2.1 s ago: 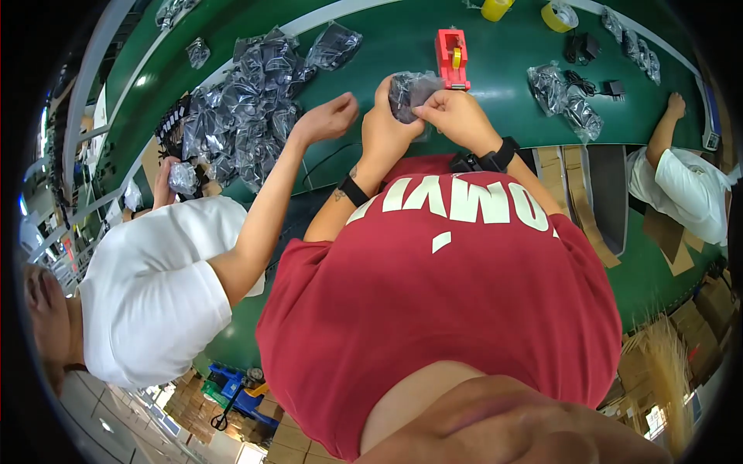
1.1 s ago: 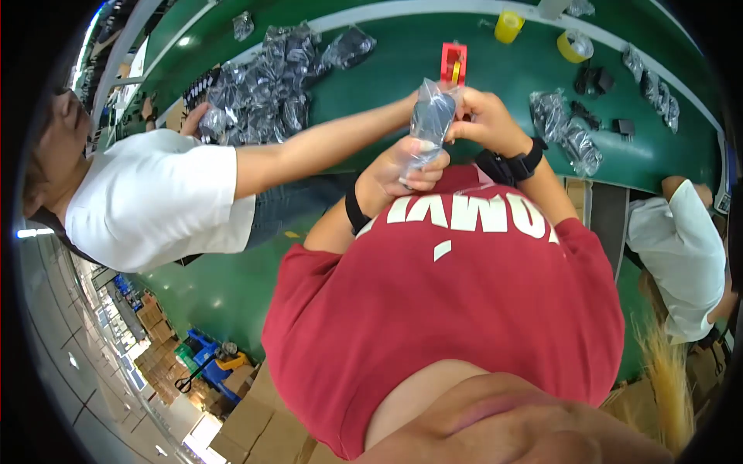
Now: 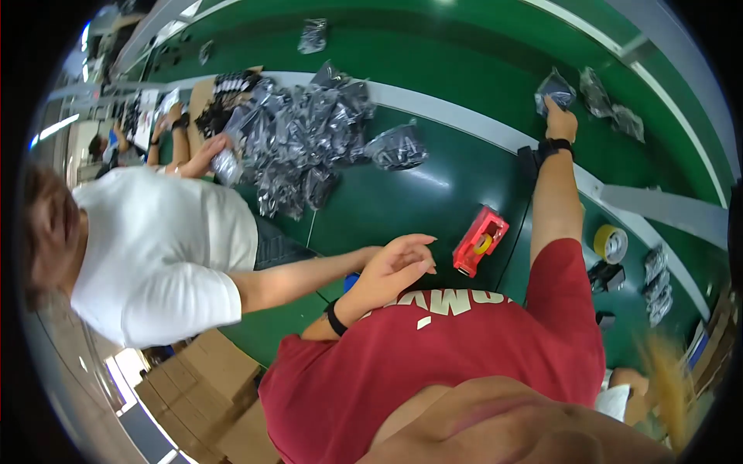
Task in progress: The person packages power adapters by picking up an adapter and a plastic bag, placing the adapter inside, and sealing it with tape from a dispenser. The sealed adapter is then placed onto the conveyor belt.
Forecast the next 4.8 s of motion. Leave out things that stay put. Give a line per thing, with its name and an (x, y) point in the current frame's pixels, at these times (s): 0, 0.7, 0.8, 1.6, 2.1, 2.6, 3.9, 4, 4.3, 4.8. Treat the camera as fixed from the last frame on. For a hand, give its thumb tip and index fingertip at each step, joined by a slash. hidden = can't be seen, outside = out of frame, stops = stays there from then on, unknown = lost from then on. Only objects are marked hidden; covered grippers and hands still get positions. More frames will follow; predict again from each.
black adapter in clear bag: (555, 92) (397, 282) (402, 300) (412, 308) (404, 300) (397, 316) (407, 302) (407, 304) (401, 291) (405, 284)
left hand: (424, 266)/(432, 239) (405, 287)/(395, 261) (415, 309)/(405, 277) (415, 322)/(392, 273) (388, 307)/(390, 264) (381, 336)/(395, 281) (406, 326)/(402, 267) (404, 326)/(406, 276) (394, 305)/(399, 269) (400, 297)/(396, 259)
right hand: (547, 97)/(559, 110) (429, 303)/(450, 275) (425, 299)/(439, 284) (434, 309)/(438, 311) (415, 313)/(424, 316) (423, 320)/(426, 321) (425, 309)/(427, 312) (426, 308)/(428, 310) (489, 254)/(495, 255) (456, 280)/(454, 276)

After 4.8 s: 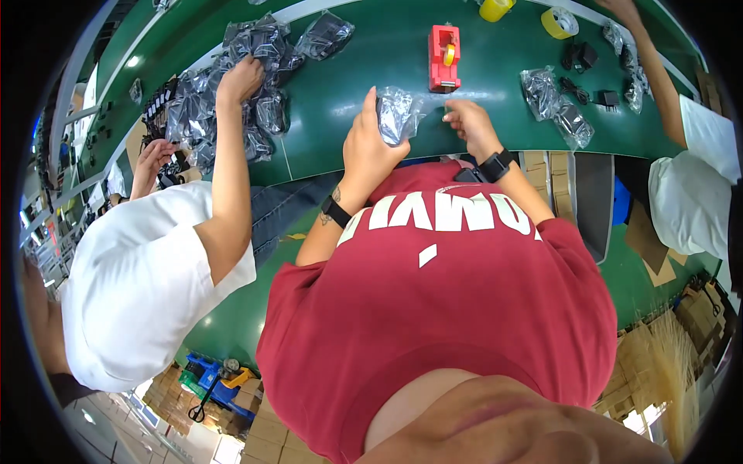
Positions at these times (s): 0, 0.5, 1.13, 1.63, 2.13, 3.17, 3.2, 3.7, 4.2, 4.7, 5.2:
black adapter in clear bag: (398, 115) (401, 115) (405, 110) (399, 90) outside hidden hidden hidden hidden hidden hidden
black adapter in clear bag: hidden hidden hidden hidden outside (413, 68) (414, 72) (408, 117) (402, 131) (400, 122) (435, 115)
left hand: (402, 139)/(373, 90) (404, 139)/(376, 91) (421, 139)/(384, 95) (385, 87)/(422, 94) outside (401, 64)/(381, 33) (402, 68)/(378, 35) (417, 140)/(392, 89) (411, 155)/(386, 105) (413, 146)/(381, 100) (438, 140)/(421, 93)
right hand: (448, 106)/(444, 108) (433, 125)/(431, 130) (417, 124)/(428, 120) (412, 94)/(440, 82) (474, 70)/(482, 57) (446, 45)/(445, 50) (445, 48)/(444, 55) (443, 86)/(444, 89) (444, 101)/(452, 102) (441, 131)/(442, 134) (442, 132)/(465, 128)

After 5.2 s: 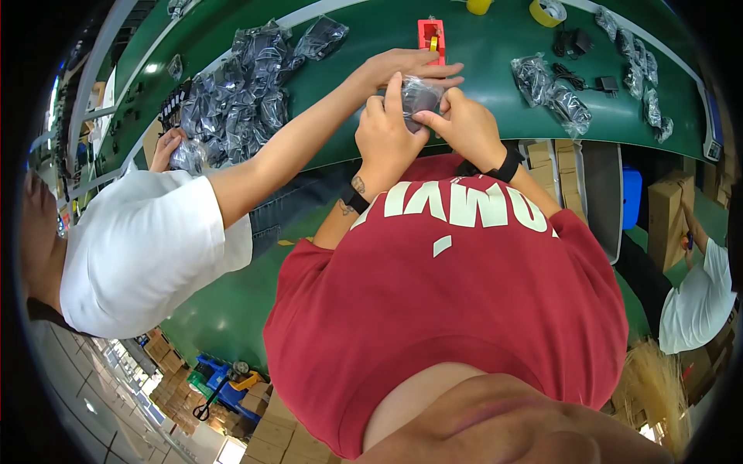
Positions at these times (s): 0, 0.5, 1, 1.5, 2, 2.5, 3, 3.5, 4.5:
black adapter in clear bag: (420, 101) (431, 107) (432, 111) (436, 44) outside outside outside outside hidden
black adapter in clear bag: hidden hidden hidden hidden outside outside (258, 3) (347, 55) (356, 98)
left hand: (421, 122)/(397, 76) (433, 133)/(415, 78) (430, 103)/(460, 115) (428, 86)/(408, 63) (333, 96)/(332, 87) (304, 66)/(306, 65) (278, 9)/(280, 3) (363, 70)/(345, 40) (370, 120)/(356, 91)
right hand: (423, 113)/(448, 109) (441, 131)/(456, 117) (451, 111)/(472, 97) (438, 30)/(428, 24) outside outside (299, 32)/outside (358, 39)/(372, 44) (437, 65)/(440, 67)

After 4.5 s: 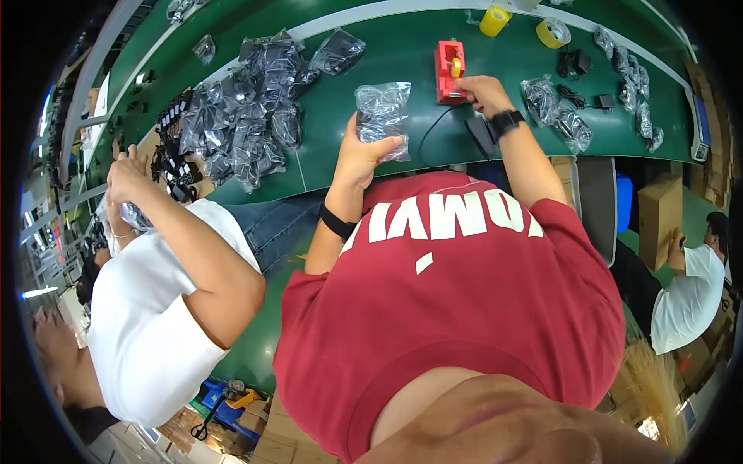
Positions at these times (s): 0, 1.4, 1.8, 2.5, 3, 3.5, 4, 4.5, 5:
black adapter in clear bag: (382, 118) (409, 130) (405, 111) (393, 40) outside outside hidden hidden hidden
black adapter in clear bag: (204, 49) (204, 49) (204, 49) (204, 49) (228, 28) outside (428, 51) (411, 101) (387, 127)
left hand: (400, 141)/(381, 110) (409, 148)/(422, 125) (392, 109)/(425, 131) (400, 38)/(391, 43) (250, 13)/(231, 18) outside (388, 45)/(405, 44) (424, 123)/(375, 67) (403, 146)/(379, 113)
right hand: (454, 86)/(456, 88) (424, 155)/(413, 142) (416, 124)/(435, 122) (454, 131)/(461, 119) (502, 159)/(508, 155) (461, 36)/(461, 35) (448, 30)/(453, 31) (431, 80)/(427, 79) (455, 75)/(465, 75)

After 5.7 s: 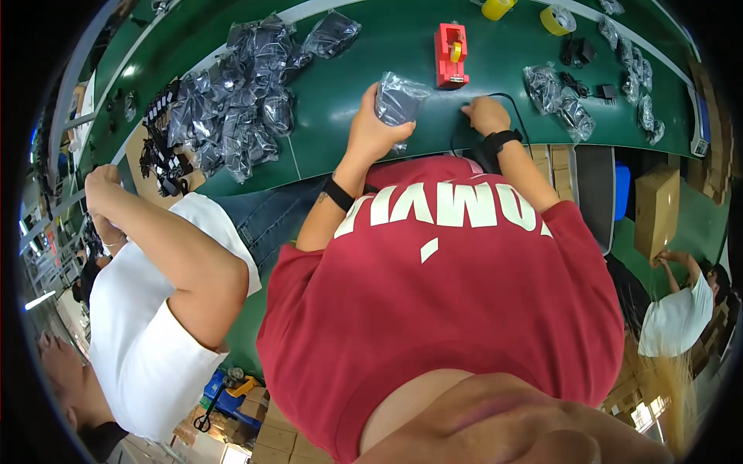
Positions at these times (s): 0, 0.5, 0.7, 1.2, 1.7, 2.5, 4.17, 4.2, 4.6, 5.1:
black adapter in clear bag: (398, 103) (408, 96) (413, 106) (423, 68) (414, 47) outside hidden hidden hidden hidden
black adapter in clear bag: hidden hidden hidden hidden hidden outside (392, 90) (399, 96) (378, 108) (388, 114)
left hand: (412, 125)/(381, 85) (421, 113)/(389, 78) (420, 117)/(419, 104) (402, 79)/(427, 87) (389, 61)/(430, 68) outside (415, 118)/(376, 68) (416, 125)/(380, 73) (396, 127)/(359, 89) (402, 133)/(370, 94)
right hand: (462, 105)/(473, 110) (420, 109)/(440, 112) (421, 106)/(445, 101) (442, 89)/(430, 70) (416, 66)/(427, 66) (466, 59)/(465, 60) (417, 64)/(415, 77) (422, 62)/(420, 76) (452, 63)/(460, 61) (455, 90)/(453, 100)

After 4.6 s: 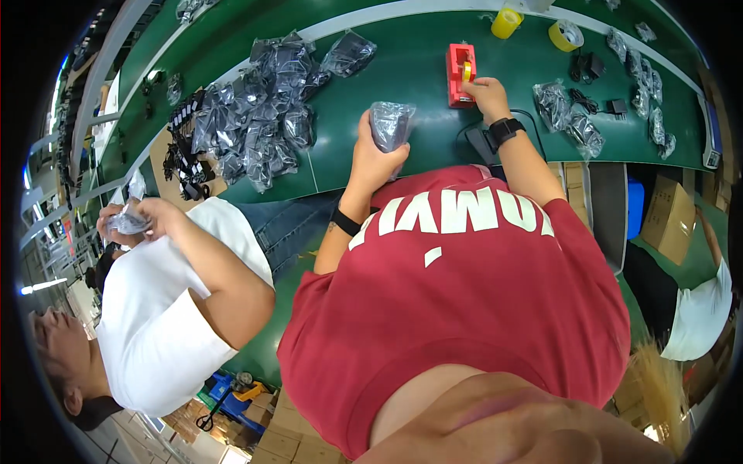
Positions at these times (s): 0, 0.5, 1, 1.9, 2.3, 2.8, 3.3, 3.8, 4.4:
black adapter in clear bag: (390, 128) (399, 133) (406, 128) (400, 139) (410, 57) outside hidden hidden hidden
black adapter in clear bag: (348, 55) (348, 55) (348, 55) (348, 55) (348, 55) (350, 48) (393, 103) (389, 141) (395, 124)
left hand: (406, 146)/(373, 109) (412, 152)/(383, 113) (419, 145)/(386, 110) (402, 144)/(422, 137) (426, 55)/(428, 59) (362, 67)/(349, 42) (396, 106)/(405, 80) (406, 155)/(346, 100) (412, 138)/(361, 99)
right hand: (463, 83)/(471, 81) (466, 109)/(464, 119) (416, 148)/(422, 151) (411, 133)/(432, 123) (461, 119)/(470, 104) (474, 131)/(478, 123) (412, 78)/(418, 76) (396, 110)/(407, 110) (409, 108)/(414, 114)

